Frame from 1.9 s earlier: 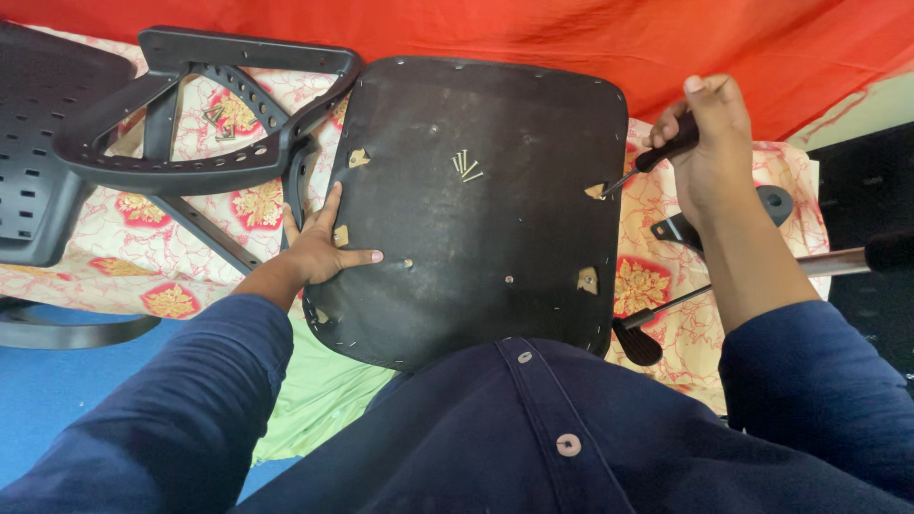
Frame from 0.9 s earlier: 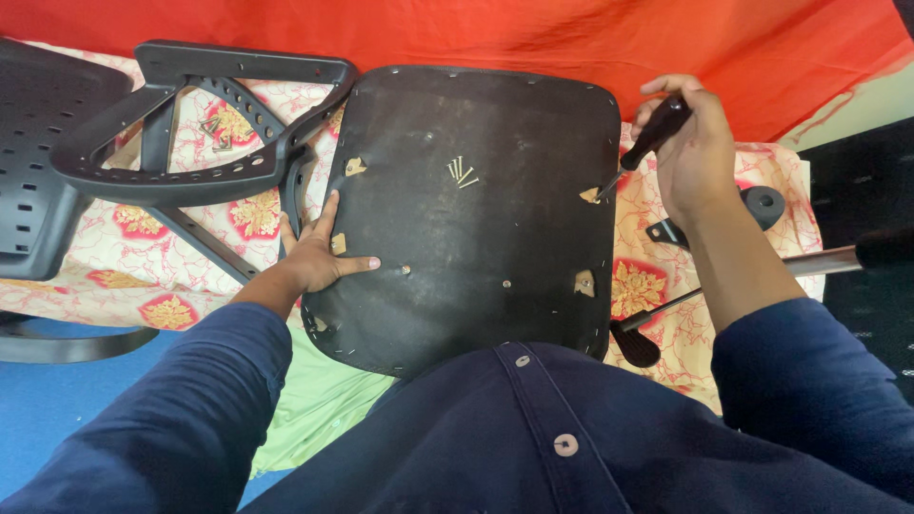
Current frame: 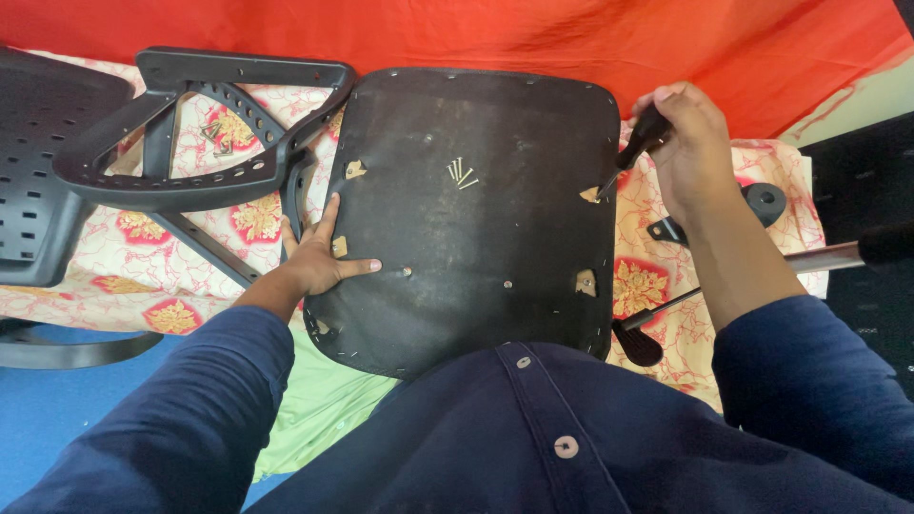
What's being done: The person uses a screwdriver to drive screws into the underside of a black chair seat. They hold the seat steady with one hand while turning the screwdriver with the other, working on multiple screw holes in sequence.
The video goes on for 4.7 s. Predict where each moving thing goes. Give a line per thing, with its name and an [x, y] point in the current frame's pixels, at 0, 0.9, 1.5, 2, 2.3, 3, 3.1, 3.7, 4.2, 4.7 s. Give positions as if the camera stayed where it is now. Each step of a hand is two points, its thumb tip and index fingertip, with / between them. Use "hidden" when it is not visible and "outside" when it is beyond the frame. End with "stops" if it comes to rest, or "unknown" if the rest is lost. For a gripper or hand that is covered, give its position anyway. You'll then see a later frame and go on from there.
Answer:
black-handled screwdriver: [634, 147] [637, 156] [623, 147] [617, 150] [629, 157] [624, 159] [620, 158] [622, 168] [626, 155] [612, 169]
right hand: [667, 92]/[660, 102] [664, 98]/[669, 114] [641, 94]/[641, 101] [614, 131]/[631, 107] [652, 155]/[645, 125] [649, 162]/[640, 126] [639, 163]/[614, 118] [628, 172]/[651, 129] [649, 156]/[629, 127] [609, 161]/[647, 151]

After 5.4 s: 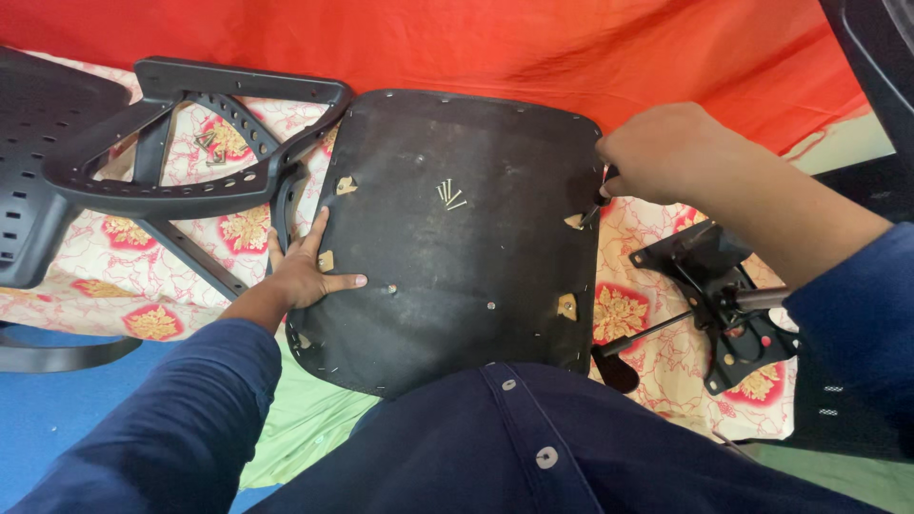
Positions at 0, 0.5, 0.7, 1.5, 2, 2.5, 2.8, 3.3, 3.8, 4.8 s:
black-handled screwdriver: [604, 190] [614, 182] [609, 184] [614, 183] [602, 194] [611, 220] [623, 247] [636, 255] [627, 256] [610, 250]
left hand: [365, 282]/[322, 210] [365, 281]/[321, 209] [366, 281]/[321, 208] [365, 282]/[322, 208] [363, 282]/[316, 209] [420, 215]/[395, 186] [469, 210]/[480, 176] [458, 208]/[461, 193] [462, 205]/[462, 201] [356, 193]/[346, 186]
right hand: [610, 196]/[619, 169] [633, 188]/[631, 160] [620, 196]/[618, 173] [623, 188]/[634, 161] [600, 185]/[638, 181] [602, 234]/[641, 225] [612, 262]/[650, 256] [630, 267]/[664, 263] [622, 269]/[657, 263] [610, 256]/[638, 245]

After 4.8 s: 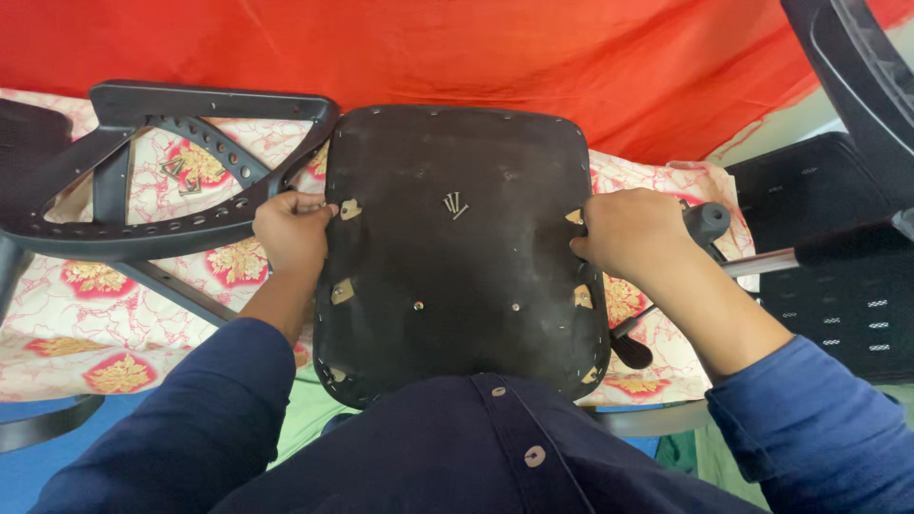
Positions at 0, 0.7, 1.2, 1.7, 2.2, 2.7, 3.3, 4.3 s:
black-handled screwdriver: [580, 246] [499, 197] [351, 171] [342, 169] [323, 159] [325, 150] [334, 160] [363, 146]
small metal screw: [330, 207] [335, 207] [340, 208] [342, 205] [340, 204] [346, 205] [347, 217] [378, 203]
left hand: [330, 210]/[320, 203] [339, 210]/[336, 200] [350, 210]/[341, 202] [353, 210]/[343, 200] [349, 208]/[341, 198] [319, 175]/[326, 155] [324, 100]/[326, 129] [345, 66]/[360, 112]
right hand: [580, 252]/[606, 239] [497, 204]/[522, 189] [345, 162]/[370, 151] [331, 157]/[358, 143] [306, 140]/[325, 129] [291, 146]/[333, 129] [389, 146]/[390, 152] [567, 282]/[583, 245]

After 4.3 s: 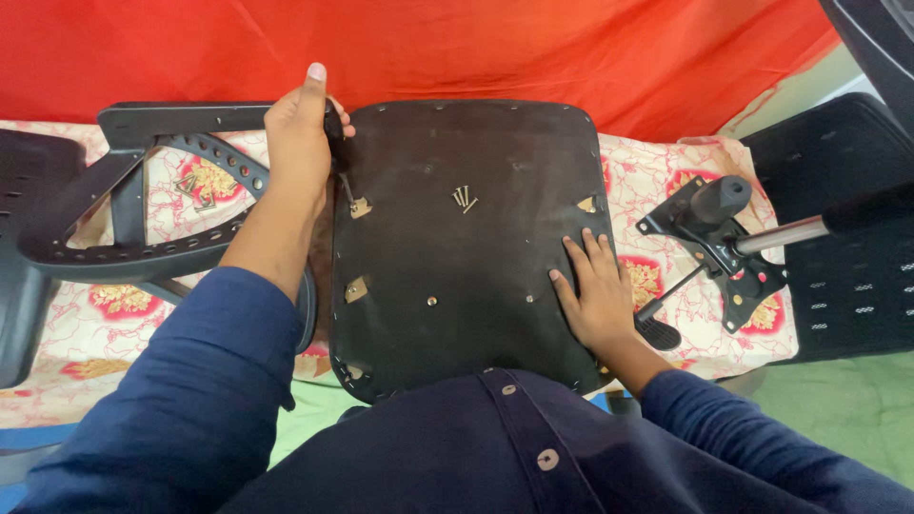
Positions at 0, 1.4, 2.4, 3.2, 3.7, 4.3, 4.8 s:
black-handled screwdriver: [337, 147] [287, 166] [290, 157] stops
small metal screw: [354, 204] [331, 210] stops
left hand: [313, 66]/[333, 113] [229, 82]/[250, 116] [243, 81]/[260, 107] [243, 72]/[265, 102] [202, 72]/[240, 101] [235, 73]/[257, 109] [226, 68]/[247, 96]
right hand: [554, 276]/[569, 238] [534, 226]/[562, 243] [545, 234]/[536, 224] [538, 265]/[542, 237] stops

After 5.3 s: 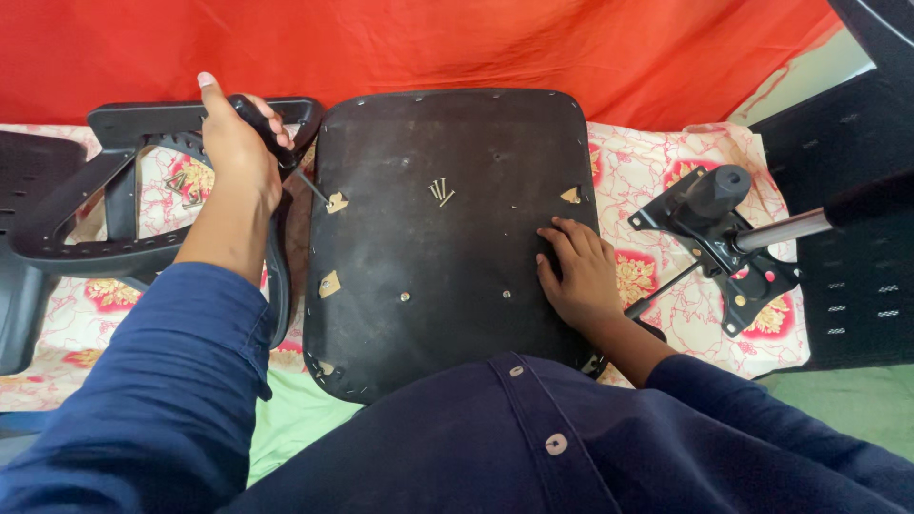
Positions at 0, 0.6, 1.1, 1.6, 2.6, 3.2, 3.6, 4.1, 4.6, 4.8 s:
black-handled screwdriver: [280, 150] [270, 154] [288, 157] [298, 162] [298, 159] [304, 155] [309, 152] [310, 155] [301, 161] [304, 158]
left hand: [193, 78]/[255, 115] [185, 85]/[243, 119] [218, 81]/[263, 118] [250, 88]/[275, 120] [221, 88]/[278, 125] [233, 79]/[284, 116] [252, 78]/[298, 116] [269, 78]/[289, 106] [251, 78]/[270, 112] [257, 79]/[282, 110]

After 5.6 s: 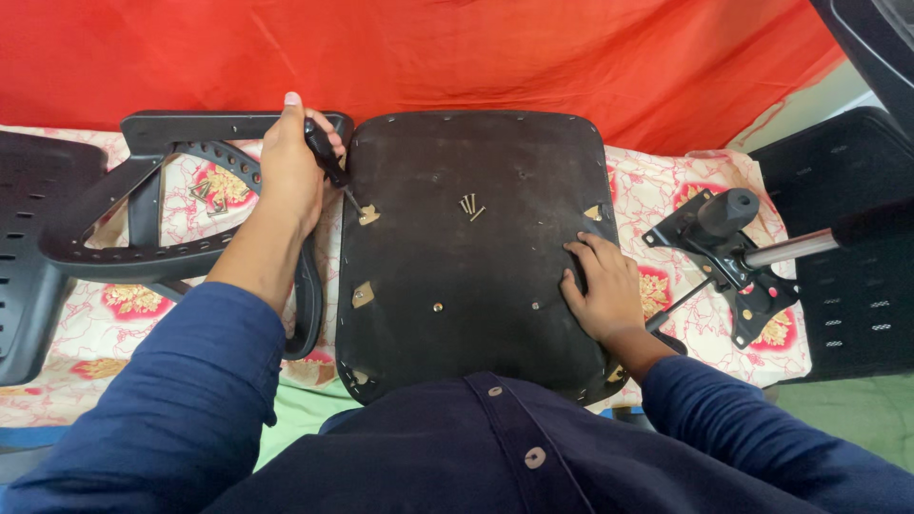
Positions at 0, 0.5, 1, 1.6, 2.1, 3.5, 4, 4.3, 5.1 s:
left hand: [287, 94]/[318, 127] [305, 88]/[327, 121] [304, 90]/[320, 120] [308, 88]/[322, 115] [276, 91]/[305, 116] [290, 90]/[308, 123] [292, 90]/[325, 129] [318, 94]/[333, 119] [297, 89]/[334, 131]

